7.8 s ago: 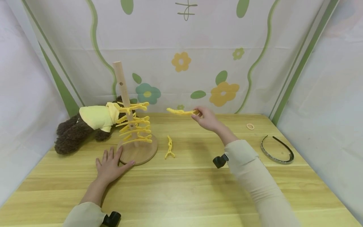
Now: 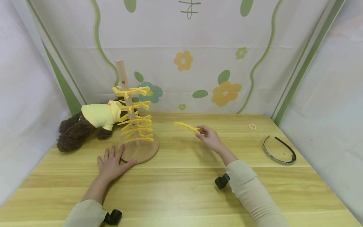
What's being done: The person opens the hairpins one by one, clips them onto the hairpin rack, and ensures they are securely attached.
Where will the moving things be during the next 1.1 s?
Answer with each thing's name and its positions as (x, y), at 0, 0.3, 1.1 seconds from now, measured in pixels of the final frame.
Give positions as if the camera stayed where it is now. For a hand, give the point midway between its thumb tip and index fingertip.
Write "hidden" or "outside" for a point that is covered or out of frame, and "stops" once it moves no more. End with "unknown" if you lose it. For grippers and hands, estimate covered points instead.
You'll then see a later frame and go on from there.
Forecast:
yellow hair clip: (188, 127) (190, 116) (188, 90)
right hand: (196, 132) (200, 118) (200, 90)

